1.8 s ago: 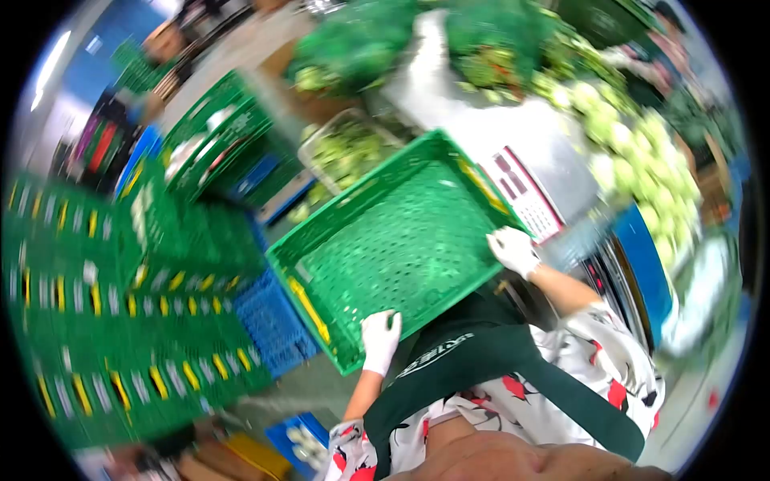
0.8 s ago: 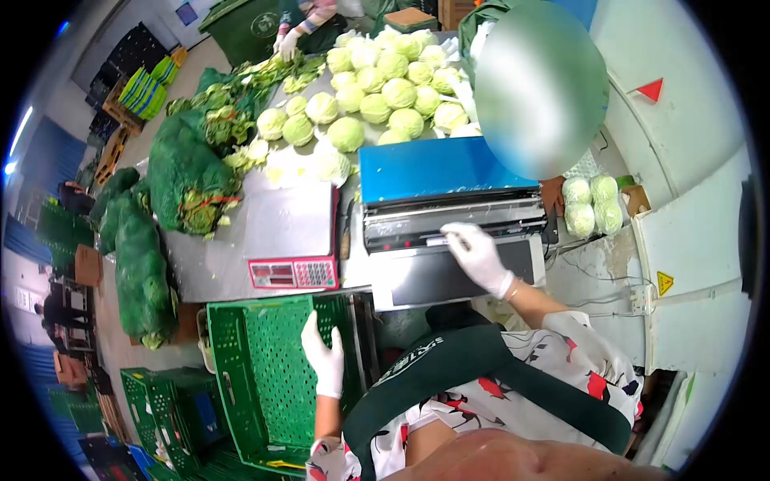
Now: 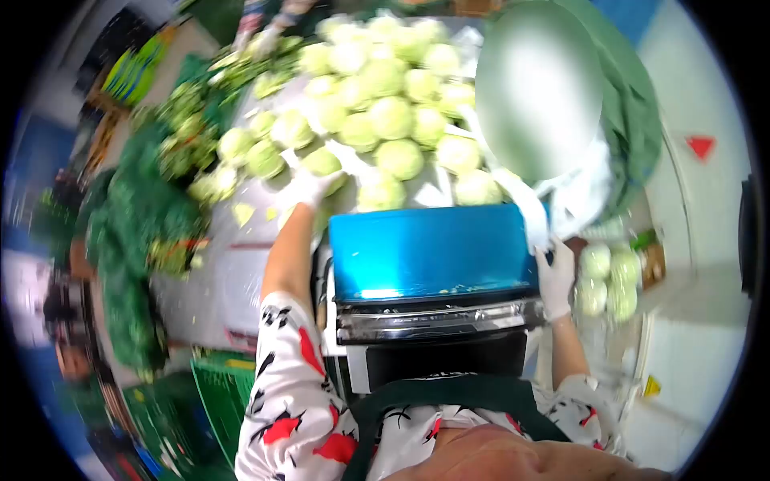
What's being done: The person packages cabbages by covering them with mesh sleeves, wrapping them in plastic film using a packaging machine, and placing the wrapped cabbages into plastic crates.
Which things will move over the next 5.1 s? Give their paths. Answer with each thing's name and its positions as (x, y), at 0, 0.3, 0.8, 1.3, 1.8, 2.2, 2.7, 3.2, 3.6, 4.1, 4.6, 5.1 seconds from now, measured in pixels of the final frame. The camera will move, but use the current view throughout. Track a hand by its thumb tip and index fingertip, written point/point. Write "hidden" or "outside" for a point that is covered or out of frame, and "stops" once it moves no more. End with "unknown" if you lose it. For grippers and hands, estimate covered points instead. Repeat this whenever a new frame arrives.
film-wrapped pair of cabbages: (623, 283) (623, 283) (625, 277) (572, 300) (329, 371) (262, 420) (287, 402) stops
film-wrapped pair of cabbages: (592, 280) (592, 280) (592, 280) (601, 280) (578, 301) (539, 331) (248, 389) (275, 374) stops
left hand: (340, 173)/(300, 150) (337, 165)/(299, 144) (599, 296)/(597, 283) (579, 308)/(580, 299) (312, 398)/(323, 365) (254, 425)/(256, 414) (275, 405)/(276, 414) (295, 406)/(287, 406) (291, 408)/(287, 403) (327, 421)/(298, 410) (399, 397)/(376, 379) (415, 389)/(403, 373)
right hand: (540, 250)/(553, 237) (583, 272)/(599, 262) (615, 293)/(641, 281) (614, 292)/(623, 282) (591, 283)/(610, 279) (523, 351)/(533, 307) (254, 420)/(234, 400) (283, 405)/(269, 386) (283, 380)/(273, 362) (441, 233)/(446, 207) (488, 238)/(494, 217) (498, 243)/(502, 224)

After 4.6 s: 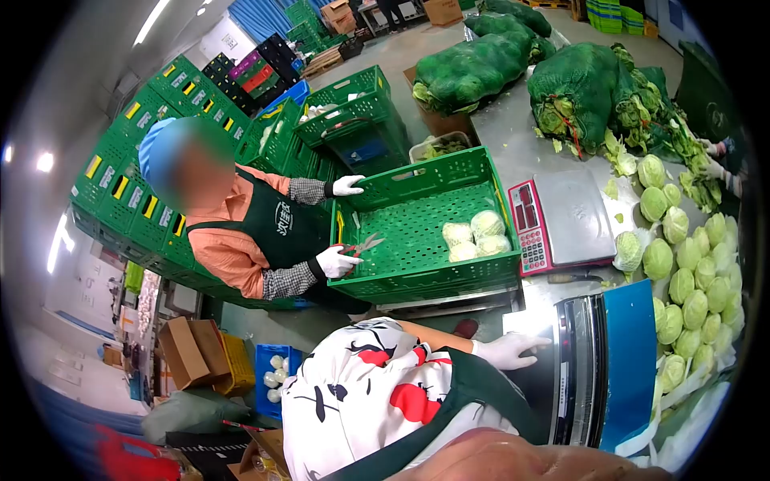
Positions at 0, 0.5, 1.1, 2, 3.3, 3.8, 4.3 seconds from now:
film-wrapped pair of cabbages: hidden hidden hidden (463, 243) (433, 244) stops
left hand: (529, 360)/(549, 338) (539, 374)/(553, 360) (538, 376)/(552, 365) (454, 240)/(465, 235) (451, 236)/(441, 216) (588, 274)/(599, 243) (664, 313)/(664, 295)
right hand: (637, 406)/(647, 408) (629, 416)/(637, 417) (623, 446)/(629, 448) (441, 278)/(467, 238) (487, 307)/(508, 300) (621, 434)/(631, 437) (629, 437)/(642, 443)

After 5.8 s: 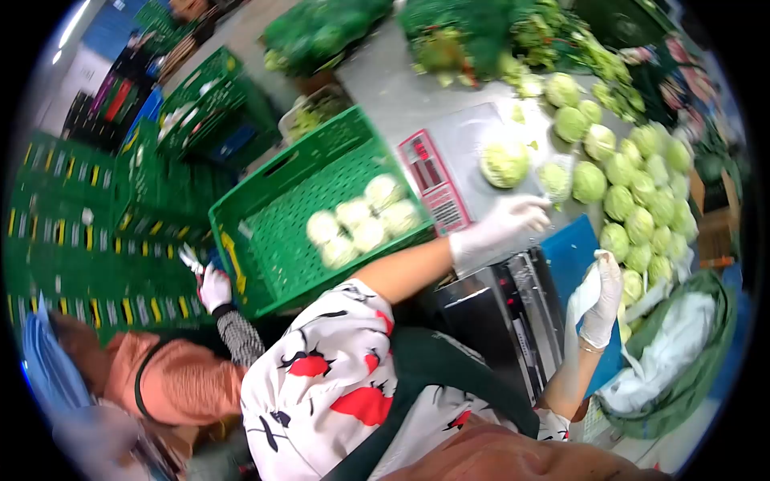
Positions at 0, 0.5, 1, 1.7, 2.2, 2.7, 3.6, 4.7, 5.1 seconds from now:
pale green cabbage: (504, 162) (504, 162) (504, 162) (504, 162) (510, 171) (512, 234) (600, 327) (597, 317) (491, 379)
white foam mesh sleeve: (582, 301) (458, 284) (525, 261) (495, 247) (516, 162) (514, 232) (596, 324) (592, 315) (491, 376)
left hand: (540, 216)/(548, 208) (492, 244)/(511, 215) (489, 244)/(492, 249) (461, 214)/(478, 220) (482, 143)/(484, 154) (505, 196)/(524, 202) (598, 331)/(612, 298) (581, 332)/(619, 292) (525, 376)/(516, 351)
right hand: (601, 260)/(596, 252) (513, 226)/(521, 201) (534, 241)/(530, 226) (531, 244)/(524, 235) (542, 161)/(537, 159) (550, 229)/(541, 219) (599, 351)/(605, 346) (591, 341)/(625, 322) (529, 391)/(522, 377)

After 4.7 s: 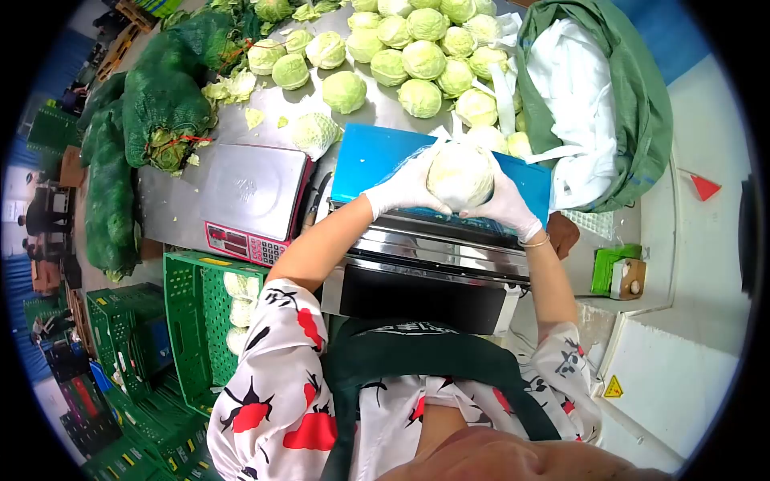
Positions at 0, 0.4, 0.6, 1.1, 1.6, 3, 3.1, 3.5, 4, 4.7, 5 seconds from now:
pale green cabbage: (460, 176) (437, 319) (425, 312) (429, 317) (446, 335) (214, 299) stops
pale green cabbage: (344, 91) (344, 91) (344, 91) (344, 91) (344, 91) (344, 91) (347, 88) (344, 79) (449, 184) (446, 195) (446, 195)
white foam mesh sleeve: (460, 176) (443, 310) (430, 304) (441, 310) (457, 328) (214, 299) stops
white foam mesh sleeve: hidden hidden hidden hidden hidden hidden (563, 128) (551, 224) (557, 290) (457, 283) (435, 235)
left hand: (446, 215)/(442, 140) (426, 314)/(414, 290) (410, 305)/(410, 318) (363, 328)/(366, 318) (384, 326)/(384, 305) (352, 97)/(321, 64) (360, 99)/(332, 62) (347, 73)/(335, 64) (459, 219)/(465, 149) (420, 315)/(435, 310) (400, 224)/(408, 204)
right hand: (463, 211)/(482, 151) (453, 315)/(445, 302) (439, 307)/(424, 305) (483, 326)/(478, 327) (436, 333)/(435, 324) (549, 130)/(545, 118) (575, 112)/(580, 97) (590, 145)/(582, 137) (492, 166)/(480, 155) (490, 296)/(478, 286) (496, 228)/(495, 226)

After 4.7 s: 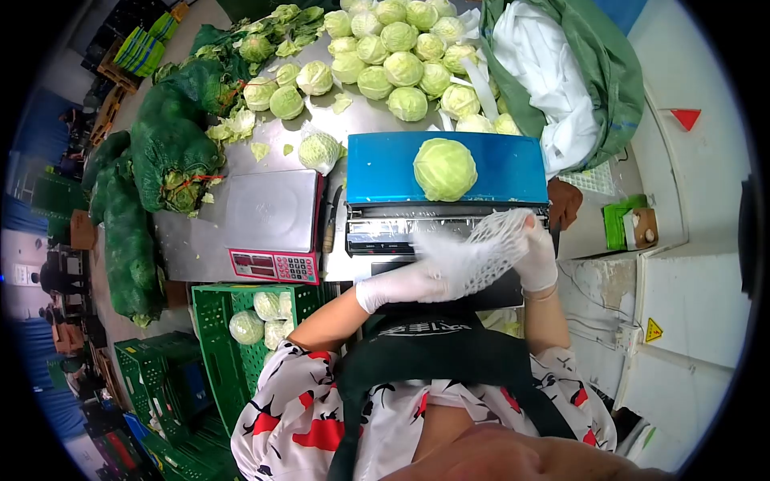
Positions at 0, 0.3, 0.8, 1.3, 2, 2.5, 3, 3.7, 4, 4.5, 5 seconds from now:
pale green cabbage: (445, 168) (445, 168) (440, 180) (455, 170) (457, 170) (457, 170) (457, 170) (452, 291) (443, 294) (442, 323) (407, 331)
white foam mesh sleeve: (475, 253) (447, 218) (437, 181) (446, 172) (457, 170) (457, 170) (457, 170) (451, 290) (442, 294) (444, 325) (415, 329)
left hand: (448, 277)/(460, 272) (413, 203)/(415, 186) (410, 145)/(429, 147) (425, 138)/(443, 127) (390, 196)/(369, 168) (387, 230)/(376, 205) (436, 206)/(421, 127) (440, 276)/(441, 281) (407, 310)/(413, 290) (420, 335)/(418, 335) (391, 286)/(416, 287)
right hand: (504, 238)/(491, 233) (497, 191)/(496, 192) (473, 130)/(462, 142) (470, 167)/(481, 135) (490, 200)/(523, 175) (502, 225)/(503, 215) (492, 193)/(494, 129) (475, 271)/(458, 286) (495, 305)/(488, 304) (458, 323)/(454, 322) (437, 263)/(433, 248)

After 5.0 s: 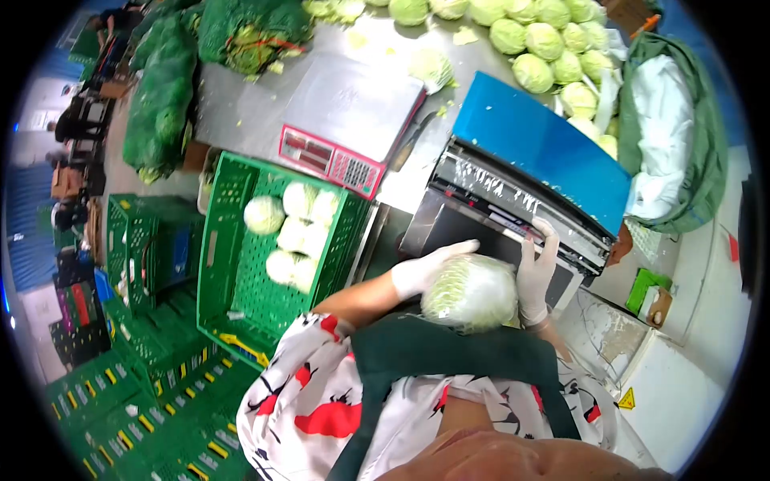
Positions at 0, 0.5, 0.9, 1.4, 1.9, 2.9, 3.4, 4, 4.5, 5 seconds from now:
pale green cabbage: (469, 293) (231, 250) (260, 289) stops
pale green cabbage: (409, 8) (409, 8) (409, 8) (411, 6) (378, 24) (343, 86) (343, 86) (357, 88) (465, 107) (589, 166)
white foam mesh sleeve: (469, 293) (231, 251) hidden hidden hidden (260, 289) stops
white foam mesh sleeve: hidden (614, 92) (608, 81) (622, 87) (603, 122) (453, 90) (407, 141) (355, 88) (459, 109) (588, 162)
left hand: (474, 240)/(494, 252) (217, 254)/(227, 240) (255, 122)/(240, 123) (425, 4)/outside (391, 38)/(364, 6) (402, 127)/(423, 122) (368, 165)/(392, 144) (324, 96)/(335, 93) (436, 92)/(457, 85) (555, 150)/(554, 130)
right hand: (526, 239)/(530, 223) (593, 135)/(594, 129) (607, 82)/(616, 74) (658, 82)/(662, 83) (642, 101)/(637, 96) (479, 116)/(459, 107) (461, 101)/(432, 94) (379, 51)/(385, 68) (508, 82)/(495, 80) (583, 180)/(601, 172)

